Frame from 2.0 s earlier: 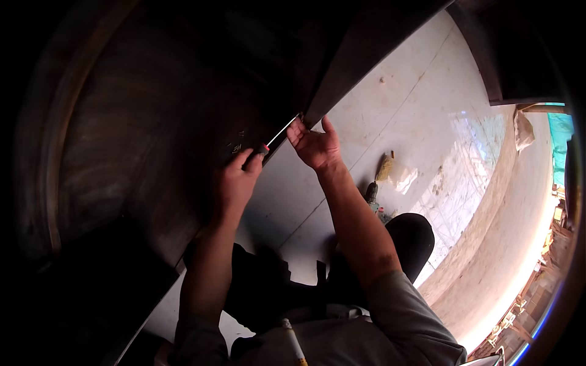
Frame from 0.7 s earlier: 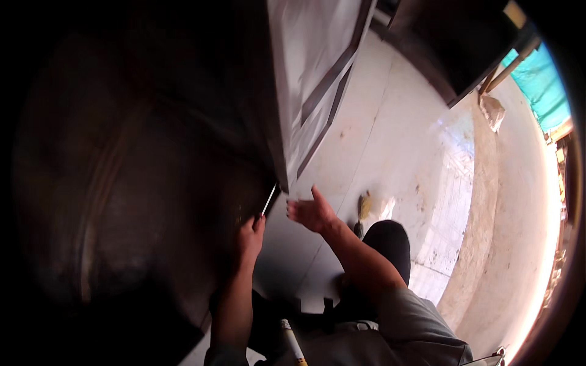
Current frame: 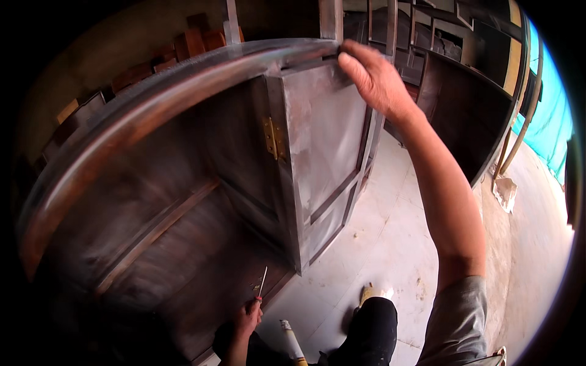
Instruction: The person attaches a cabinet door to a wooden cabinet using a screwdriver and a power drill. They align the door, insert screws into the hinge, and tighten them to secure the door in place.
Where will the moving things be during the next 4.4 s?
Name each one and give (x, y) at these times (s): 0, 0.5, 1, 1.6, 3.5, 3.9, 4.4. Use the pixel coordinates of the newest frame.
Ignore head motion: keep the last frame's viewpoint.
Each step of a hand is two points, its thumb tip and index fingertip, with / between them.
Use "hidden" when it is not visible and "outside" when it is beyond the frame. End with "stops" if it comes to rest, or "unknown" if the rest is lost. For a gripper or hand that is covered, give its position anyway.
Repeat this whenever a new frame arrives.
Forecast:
red and gray screwdriver: (258, 298) (243, 270) (129, 190) (111, 176) outside outside outside
dark wooden cabinet door: (330, 156) (348, 165) (373, 189) (377, 204) (372, 232) stops
left hand: (257, 302)/(259, 310) (249, 281)/(246, 277) (162, 176)/(155, 168) (142, 156)/(129, 154) (504, 186)/(444, 140) (504, 186)/(445, 141) (502, 199)/(440, 148)
right hand: (341, 61)/(349, 44) (372, 94)/(382, 58) (484, 158)/(491, 114) (507, 241)/(514, 174) outside outside outside

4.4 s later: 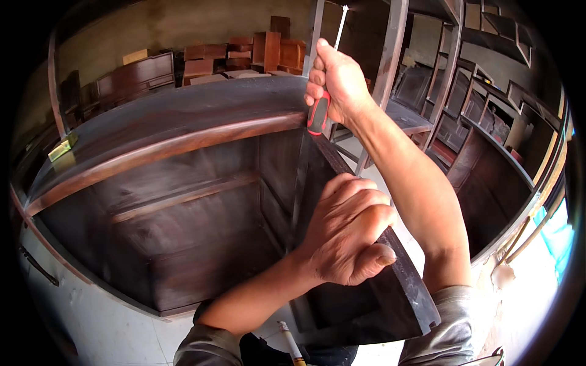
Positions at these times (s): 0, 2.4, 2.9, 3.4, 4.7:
red and gray screwdriver: (330, 69) hidden hidden (350, 138) hidden
dark wooden cabinet door: (343, 265) (203, 220) (206, 226) (209, 205) (198, 207)
left hand: (394, 257)/(384, 216) (173, 266)/(169, 254) (173, 259)/(170, 247) (179, 267)/(175, 259) (87, 156)/(93, 150)

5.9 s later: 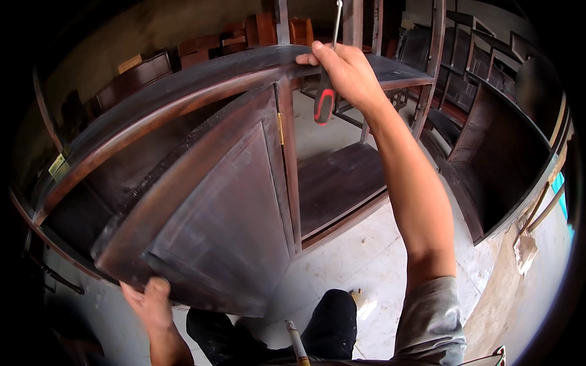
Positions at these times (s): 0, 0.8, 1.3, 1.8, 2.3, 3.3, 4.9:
red and gray screwdriver: (331, 64) (530, 222) (476, 238) (265, 222) (251, 166) (247, 153) (240, 148)
dark wooden cabinet door: (220, 210) (375, 212) (343, 176) (288, 145) stops
left hand: (155, 280)/(129, 246) (413, 280)/(416, 228) (402, 236)/(405, 192) (266, 240)/(274, 231) (239, 181)/(240, 171) (237, 169)/(234, 155) (228, 167)/(224, 148)
right hand: (318, 45)/(310, 61) (550, 185)/(538, 179) (502, 206)/(473, 201) (270, 198)/(287, 191) (277, 75)/(302, 61) (283, 69)/(297, 60) unknown

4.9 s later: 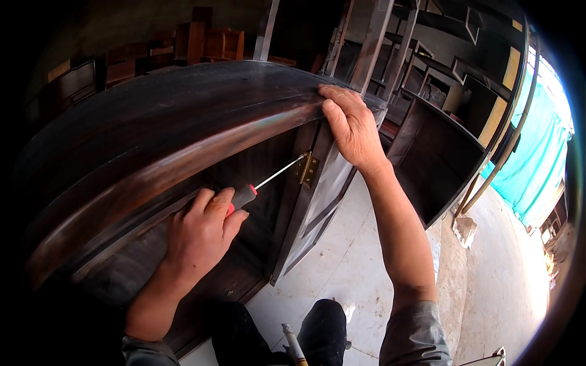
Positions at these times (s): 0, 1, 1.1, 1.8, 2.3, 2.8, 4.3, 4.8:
red and gray screwdriver: (252, 190) (255, 188) (254, 190) (256, 188) (254, 188) (257, 192) (240, 234) (212, 282)
dark wooden cabinet door: (324, 188) (324, 188) (324, 188) (324, 188) (324, 187) (323, 188) (320, 200) (323, 191)
left hand: (237, 216)/(230, 192) (233, 209)/(235, 202) (235, 215)/(234, 201) (232, 216)/(233, 191) (233, 208)/(233, 192) (234, 220)/(234, 196) (224, 253)/(226, 241) (203, 292)/(206, 287)

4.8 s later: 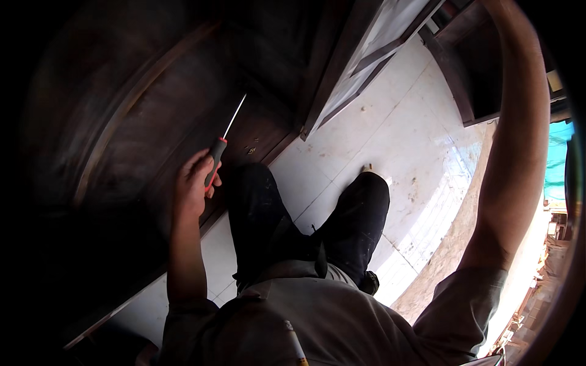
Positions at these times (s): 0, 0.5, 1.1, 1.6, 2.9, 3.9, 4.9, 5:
red and gray screwdriver: (223, 140) (210, 168) (201, 171) (220, 141) (255, 137) (254, 153) (274, 4) (271, 1)
green cordless drill: hidden hidden hidden hidden (328, 180) (205, 182) (194, 187) (194, 187)
left hand: (211, 156)/(216, 150) (204, 176)/(206, 175) (201, 178)/(195, 171) (206, 162)/(213, 153) (244, 184)/(249, 168) (224, 213)/(241, 188) (197, 212)/(218, 192) (197, 212)/(218, 192)

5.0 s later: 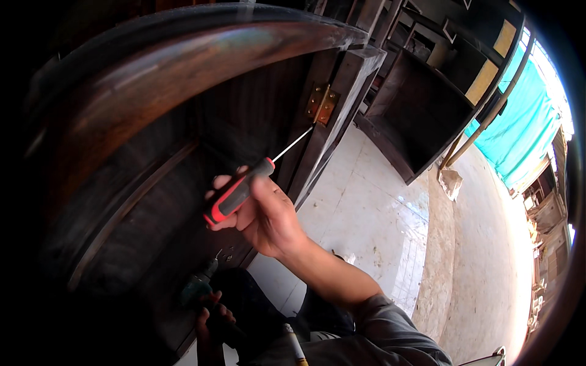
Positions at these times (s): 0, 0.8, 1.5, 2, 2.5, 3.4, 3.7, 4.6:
red and gray screwdriver: (269, 164) (289, 168) (335, 189) (396, 49) (394, 46) (356, 57) (370, 79) (344, 150)
dark wooden cabinet door: (337, 124) (337, 124) (337, 124) (335, 129) (335, 136) (329, 163) (326, 171) (311, 211)
green cordless drill: (200, 288) (200, 287) (201, 286) (211, 283) (211, 281) (209, 279) (210, 277) (209, 265)
left hand: (203, 309)/(216, 292) (206, 308)/(215, 291) (208, 308)/(213, 290) (228, 313)/(233, 289) (230, 313)/(234, 288) (230, 314)/(234, 288) (230, 312)/(234, 283) (229, 299)/(241, 264)
right hand: (262, 177)/(240, 170) (295, 180)/(266, 182) (323, 198)/(307, 193) (371, 51)/(366, 46) (371, 48)/(363, 47) (318, 81)/(339, 67) (336, 101)/(340, 78) (316, 184)/(318, 141)

